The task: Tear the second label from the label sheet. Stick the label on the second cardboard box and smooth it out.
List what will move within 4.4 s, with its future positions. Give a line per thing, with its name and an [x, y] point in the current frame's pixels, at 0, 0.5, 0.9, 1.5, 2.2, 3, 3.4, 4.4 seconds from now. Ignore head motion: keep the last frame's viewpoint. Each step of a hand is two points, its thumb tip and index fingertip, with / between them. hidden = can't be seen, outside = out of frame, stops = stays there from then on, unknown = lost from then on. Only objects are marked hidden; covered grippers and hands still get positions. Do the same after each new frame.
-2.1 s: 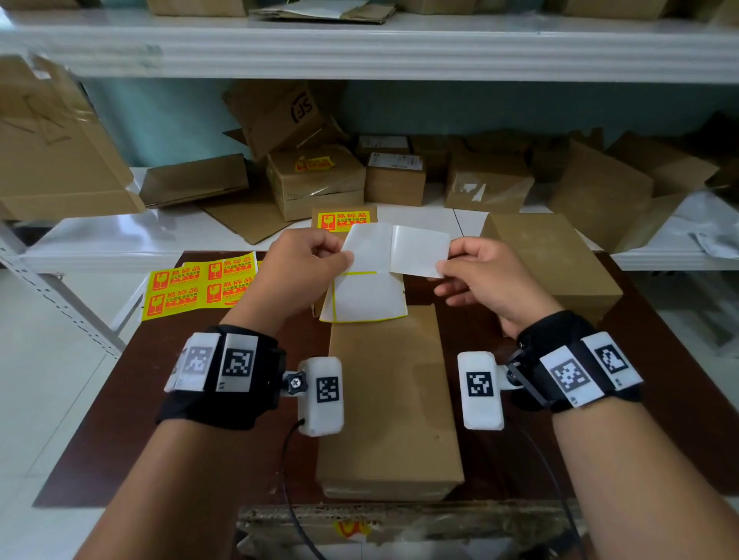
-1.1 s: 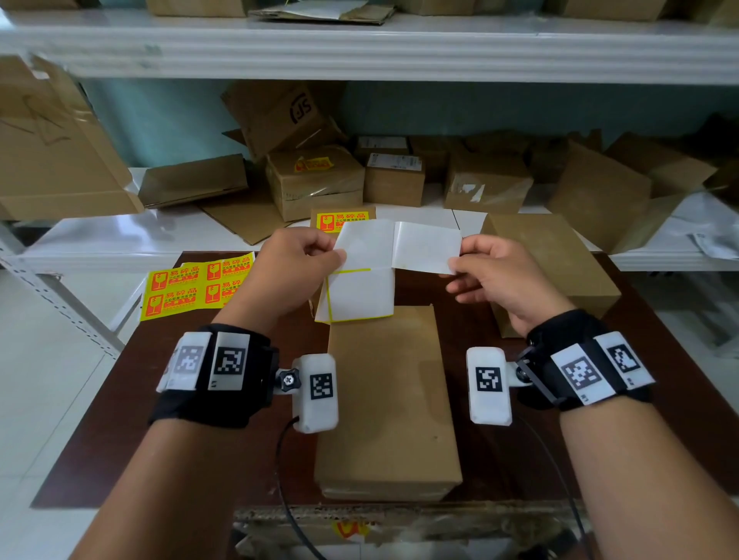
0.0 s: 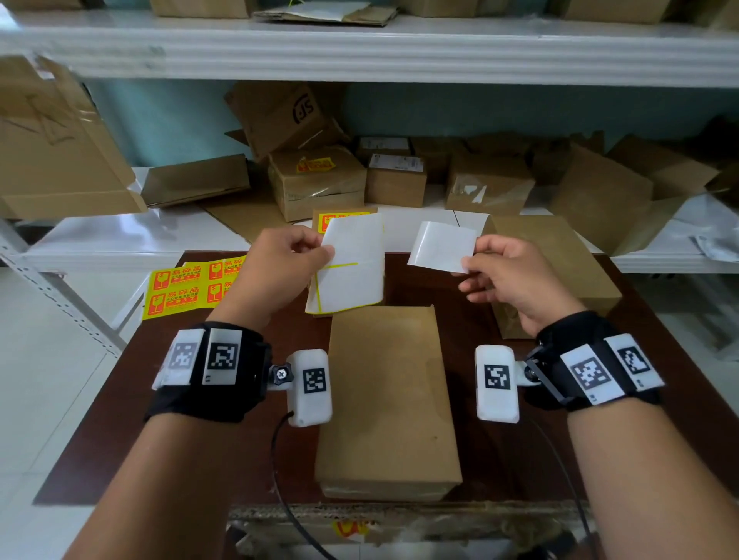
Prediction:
yellow fragile label: [443, 247] [458, 250] [463, 236] [399, 252] [388, 236] [384, 300] [384, 330] [384, 346]
white label backing sheet: [350, 264] [395, 292] [392, 307] stops
left hand: [332, 244]/[332, 253] [363, 261]/[369, 245] [357, 252]/[373, 249] [388, 259]/[401, 255] [382, 257]/[363, 251] [356, 290]/[349, 309] [359, 320]/[340, 339] [359, 337]/[345, 347]
right hand: [465, 261]/[458, 256] [471, 264]/[465, 256] [474, 252]/[470, 239] [397, 265]/[394, 264] [393, 268]/[376, 257] [401, 294]/[407, 280] [409, 329]/[411, 314] [407, 348]/[406, 322]

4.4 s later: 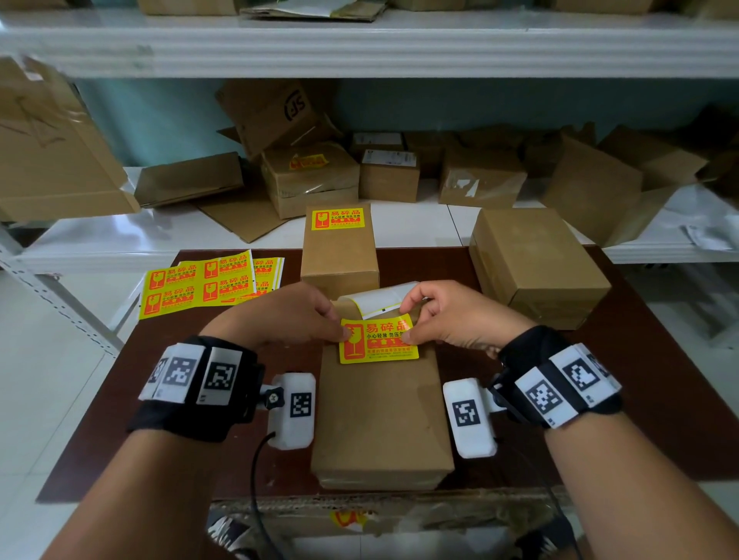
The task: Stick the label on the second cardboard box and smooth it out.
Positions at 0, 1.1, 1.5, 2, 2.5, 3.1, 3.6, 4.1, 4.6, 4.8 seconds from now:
yellow fragile label: [378, 339] [378, 340] [378, 340] [377, 340] [377, 341] [377, 340] [378, 340] [399, 310] [400, 229] [390, 228]
brown cardboard box: [381, 391] [381, 391] [381, 391] [381, 391] [381, 391] [381, 391] [384, 390] [406, 354] [392, 265] [385, 263]
left hand: [353, 331]/[339, 342] [353, 331]/[337, 343] [353, 330]/[335, 341] [353, 332]/[337, 343] [351, 335]/[325, 340] [349, 334]/[320, 340] [347, 332]/[329, 355] [334, 307]/[336, 320] [377, 256]/[361, 209] [379, 240]/[359, 221]
right hand: [401, 342]/[399, 315] [401, 348]/[397, 317] [400, 346]/[398, 316] [399, 347]/[397, 316] [397, 347]/[408, 316] [406, 346]/[424, 314] [405, 339]/[421, 325] [429, 306]/[419, 285] [436, 234]/[449, 216] [432, 226]/[437, 206]

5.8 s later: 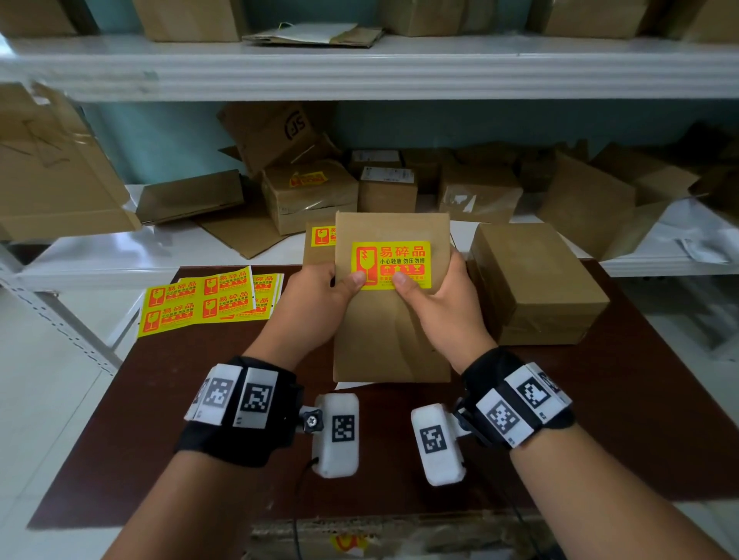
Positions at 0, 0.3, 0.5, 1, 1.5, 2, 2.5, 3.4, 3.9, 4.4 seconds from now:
yellow fragile label: [391, 266] [386, 265] [388, 263] [386, 265] [380, 262] [396, 277] [399, 277] [361, 283] [369, 284] [380, 283]
brown cardboard box: [391, 298] [387, 296] [388, 295] [386, 296] [379, 293] [394, 306] [397, 306] [363, 310] [371, 312] [381, 312]
left hand: [361, 267]/[362, 283] [355, 261]/[356, 285] [351, 260]/[354, 287] [357, 271]/[356, 277] [337, 270]/[349, 269] [359, 280]/[362, 273] [360, 280]/[365, 273] [371, 260]/[325, 266] [340, 252]/[336, 280] [329, 247]/[342, 287]
right hand: [393, 274]/[422, 243] [401, 269]/[420, 244] [407, 267]/[423, 244] [408, 270]/[418, 246] [419, 266]/[413, 243] [392, 276]/[445, 218] [416, 262]/[446, 224] [402, 265]/[430, 224] [411, 265]/[435, 224] [422, 264]/[443, 227]

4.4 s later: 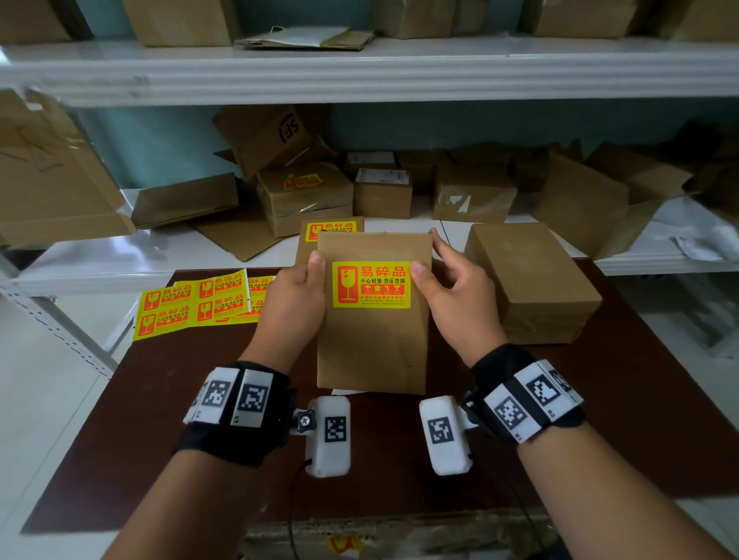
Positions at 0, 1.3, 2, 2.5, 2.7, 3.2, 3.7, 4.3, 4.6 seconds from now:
yellow fragile label: [372, 284] [359, 284] [403, 286] [398, 289] [395, 289] [393, 285] [395, 277] [389, 264] [386, 262]
brown cardboard box: [373, 313] [360, 313] [399, 310] [400, 318] [396, 320] [396, 315] [397, 306] [393, 289] [390, 289]
left hand: [321, 249]/[335, 288] [333, 255]/[320, 288] [351, 258]/[369, 276] [352, 262]/[369, 281] [349, 273]/[364, 284] [348, 270]/[361, 278] [346, 266]/[354, 260] [340, 257]/[342, 246] [333, 250]/[338, 242]
right hand: [413, 265]/[435, 228] [402, 272]/[427, 232] [392, 267]/[426, 261] [423, 253]/[434, 286] [437, 254]/[437, 291] [401, 272]/[414, 262] [431, 256]/[420, 254] [401, 266]/[416, 245] [418, 260]/[416, 237]

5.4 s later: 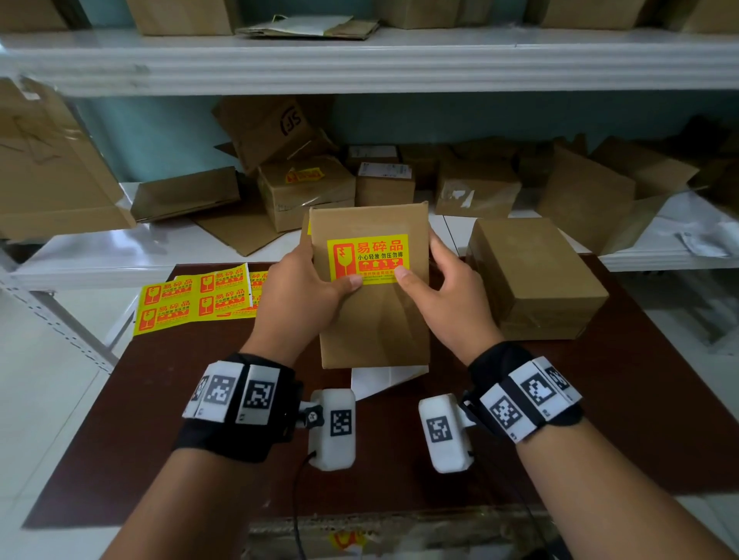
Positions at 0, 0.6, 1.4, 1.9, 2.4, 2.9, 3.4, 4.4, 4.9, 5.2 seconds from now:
yellow fragile label: [368, 260] [391, 264] [360, 263] [387, 272] [388, 272] [396, 275] [386, 263] [418, 199] [408, 229] [404, 226]
brown cardboard box: [372, 286] [394, 290] [363, 289] [390, 300] [388, 299] [395, 299] [389, 287] [422, 238] [421, 268] [419, 265]
left hand: [362, 274]/[338, 255] [347, 284]/[357, 260] [329, 249]/[326, 267] [362, 257]/[349, 274] [367, 262]/[347, 251] [374, 267]/[348, 244] [361, 259]/[344, 243] [387, 281]/[360, 229] [391, 297]/[385, 261] [400, 298]/[389, 264]
right hand: [397, 266]/[415, 223] [390, 279]/[429, 236] [410, 263]/[412, 230] [406, 263]/[427, 246] [406, 259]/[430, 246] [407, 249]/[438, 246] [451, 238]/[434, 223] [451, 243]/[470, 232] [444, 256]/[454, 249] [447, 260]/[456, 244]

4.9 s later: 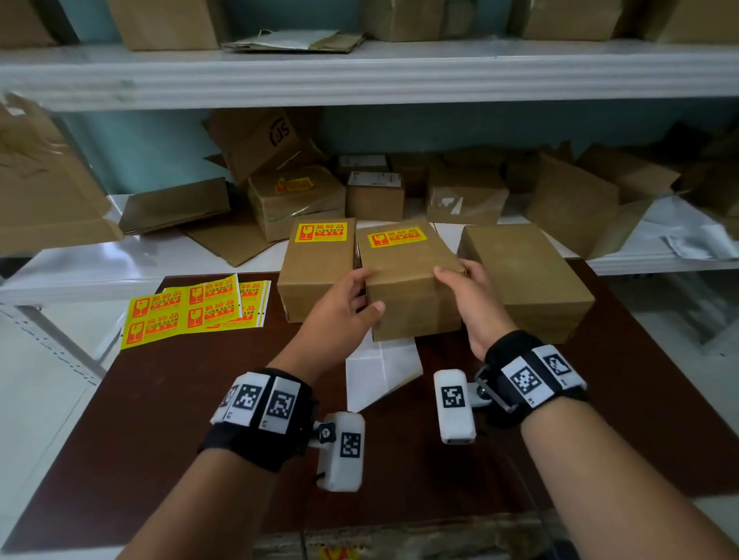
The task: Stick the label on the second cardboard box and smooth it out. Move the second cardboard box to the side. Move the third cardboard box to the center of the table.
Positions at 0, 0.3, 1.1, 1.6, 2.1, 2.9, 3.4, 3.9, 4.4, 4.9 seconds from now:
brown cardboard box: [408, 276] [405, 273] [393, 273] [418, 269] stops
plain brown cardboard box: [525, 282] [525, 282] [525, 282] [525, 282] [521, 282] [530, 279] [427, 229] [336, 361] [343, 404] [343, 394]
left hand: [379, 306]/[372, 270] [387, 306]/[377, 272] [375, 311]/[367, 275] [398, 278]/[407, 260] [402, 295]/[422, 275] [495, 280]/[500, 268] [382, 235]/[373, 195] [271, 390]/[277, 334] [284, 409]/[291, 368] [202, 310]/[217, 304]
right hand: [431, 263]/[441, 257] [434, 268]/[443, 251] [413, 286]/[419, 271] [508, 248]/[507, 236] [548, 269]/[574, 266] [575, 288]/[575, 271] [484, 248]/[484, 224] [386, 355]/[384, 342] [382, 385]/[391, 392] [309, 284]/[314, 277]

